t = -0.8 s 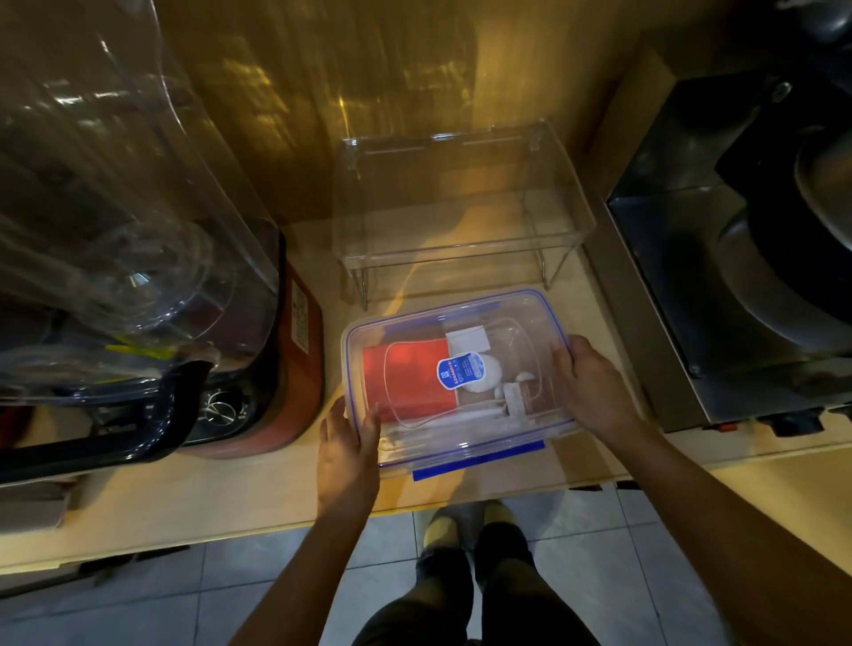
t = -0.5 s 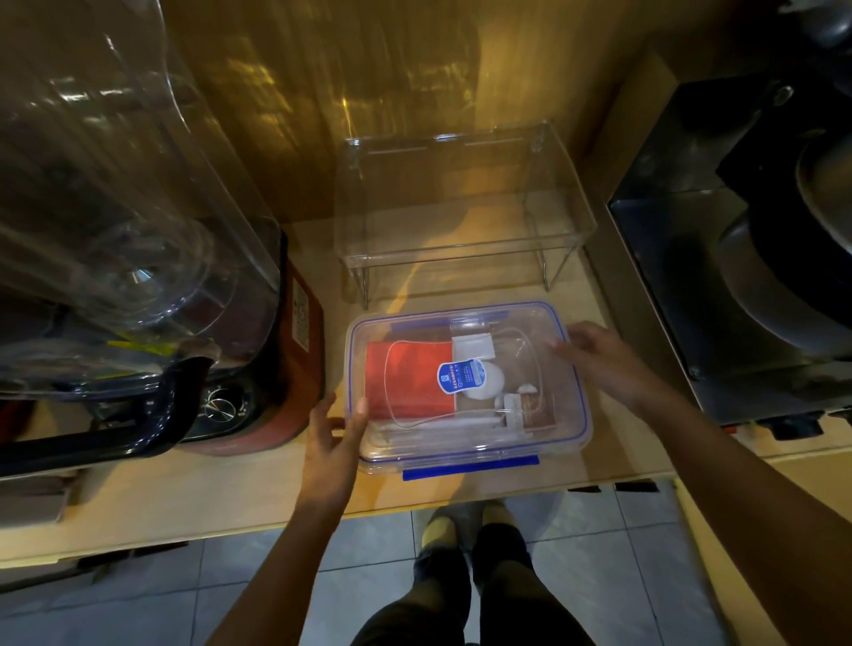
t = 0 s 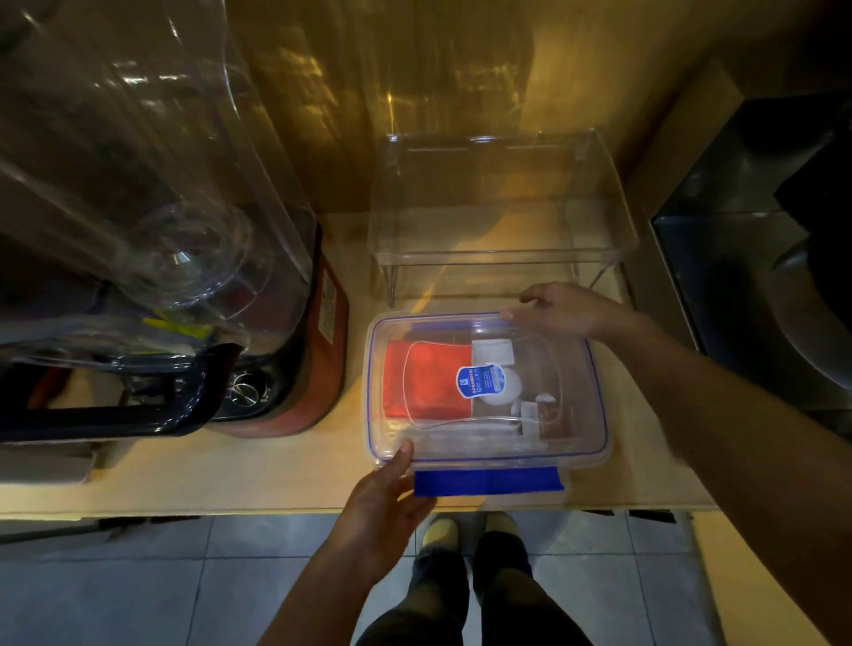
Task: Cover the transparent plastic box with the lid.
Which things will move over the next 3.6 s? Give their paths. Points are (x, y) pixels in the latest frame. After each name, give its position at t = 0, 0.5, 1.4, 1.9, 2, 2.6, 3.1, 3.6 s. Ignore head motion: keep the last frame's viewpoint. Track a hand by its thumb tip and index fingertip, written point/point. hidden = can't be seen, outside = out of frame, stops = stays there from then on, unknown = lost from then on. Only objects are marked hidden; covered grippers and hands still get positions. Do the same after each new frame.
clear plastic lid with blue clips: (485, 389) (477, 399) (475, 394) (477, 389) (478, 389) (489, 386) (562, 237) (528, 100)
transparent plastic box with red and white items: (483, 398) (475, 407) (472, 401) (474, 397) (475, 396) (487, 395) (552, 269) (519, 151)
left hand: (416, 444)/(427, 448) (396, 438)/(346, 415) (454, 482)/(462, 445) (464, 480)/(469, 448) (480, 474)/(476, 438) (399, 395)/(387, 400) (397, 296)/(383, 268) (426, 127)/(431, 129)
right hand: (498, 313)/(516, 296) (502, 334)/(505, 327) (495, 336)/(486, 309) (495, 331)/(489, 312) (499, 327)/(501, 295) (575, 388)/(586, 357) (750, 228)/(719, 196) (619, 121)/(639, 83)

